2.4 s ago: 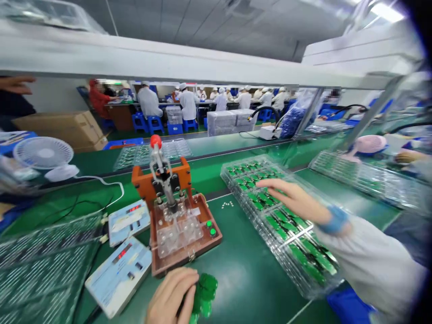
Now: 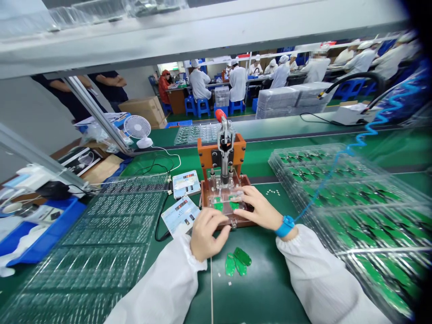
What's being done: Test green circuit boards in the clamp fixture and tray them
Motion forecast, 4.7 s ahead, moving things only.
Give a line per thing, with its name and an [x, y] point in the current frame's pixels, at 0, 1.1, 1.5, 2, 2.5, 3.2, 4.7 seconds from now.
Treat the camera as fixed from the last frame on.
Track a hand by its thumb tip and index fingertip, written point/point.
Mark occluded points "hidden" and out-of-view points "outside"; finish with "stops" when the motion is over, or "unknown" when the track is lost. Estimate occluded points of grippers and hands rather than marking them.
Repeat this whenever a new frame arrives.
red-handled clamp lever: [221, 117] [220, 107] [234, 161] [228, 167] stops
left hand: [227, 224]/[229, 221] [252, 254]/[252, 247] [251, 252]/[252, 246] [253, 251]/[252, 246] [251, 250]/[252, 246] [210, 219]/[218, 216] [187, 225]/[186, 189]
right hand: [234, 211]/[231, 201] [215, 75]/[205, 98] [231, 168]/[215, 151] [229, 193]/[219, 181] [233, 194]/[223, 179] [232, 194]/[224, 176] [231, 193]/[226, 175]

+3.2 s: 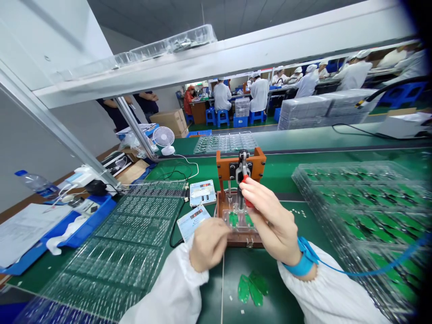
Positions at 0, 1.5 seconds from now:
left hand: [224, 232]/[233, 231] [201, 234]/[202, 197]

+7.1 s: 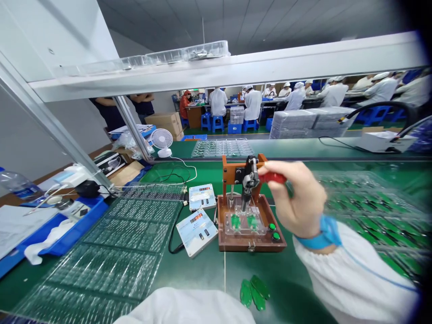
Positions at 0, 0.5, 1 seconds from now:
red-handled clamp lever: [271, 177] [249, 141] [248, 138]
right hand: [268, 183]/[258, 167] [241, 127]/[241, 137] [286, 141]/[278, 142]

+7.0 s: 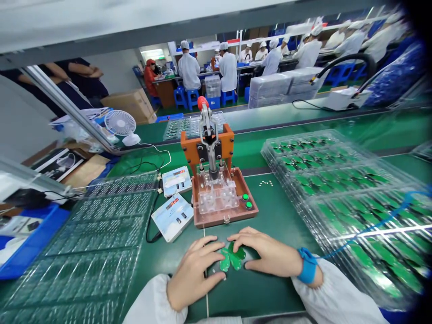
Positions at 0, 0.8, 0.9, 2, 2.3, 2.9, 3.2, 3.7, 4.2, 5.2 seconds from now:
red-handled clamp lever: [203, 104] [203, 104] [203, 104] [203, 104] [203, 104] [203, 104] [203, 104] [194, 84] [213, 163] [214, 168]
green circuit board: [225, 261] [210, 204] stops
green circuit board: [238, 251] [228, 200] [228, 200] [226, 201] stops
left hand: [222, 275]/[224, 263] [210, 206]/[211, 200] [210, 206]/[211, 200] [210, 208]/[211, 203] [211, 208]/[212, 203] [210, 207]/[212, 202] [210, 208]/[211, 203] [189, 203]/[191, 207] [196, 207]/[198, 220] [199, 208]/[199, 221]
right hand: [249, 268]/[235, 256] [226, 205]/[225, 196] [224, 204]/[223, 195] [225, 206]/[221, 200] [226, 208]/[222, 200] [242, 184]/[236, 187] [238, 109]/[236, 97] [184, 65]/[175, 60] [217, 176]/[196, 154] [226, 188]/[208, 179]

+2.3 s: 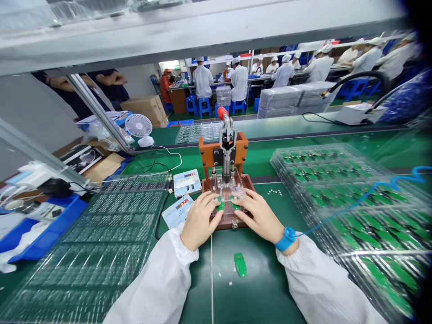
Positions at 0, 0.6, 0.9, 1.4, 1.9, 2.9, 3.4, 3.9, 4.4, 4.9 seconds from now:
red-handled clamp lever: [222, 113] [222, 113] [222, 113] [224, 97] [235, 164] [231, 170] stops
left hand: [220, 210]/[222, 205] [220, 210]/[221, 205] [219, 211]/[221, 206] [201, 203]/[202, 207] [207, 208]/[208, 220] [210, 209]/[209, 222] [211, 206]/[209, 217] [193, 219]/[191, 186] [193, 220]/[191, 187] [186, 223]/[186, 188]
right hand: [236, 211]/[231, 204] [253, 188]/[248, 191] [259, 119]/[256, 109] [219, 83]/[209, 78] [237, 176]/[225, 154] [240, 190]/[230, 178] stops

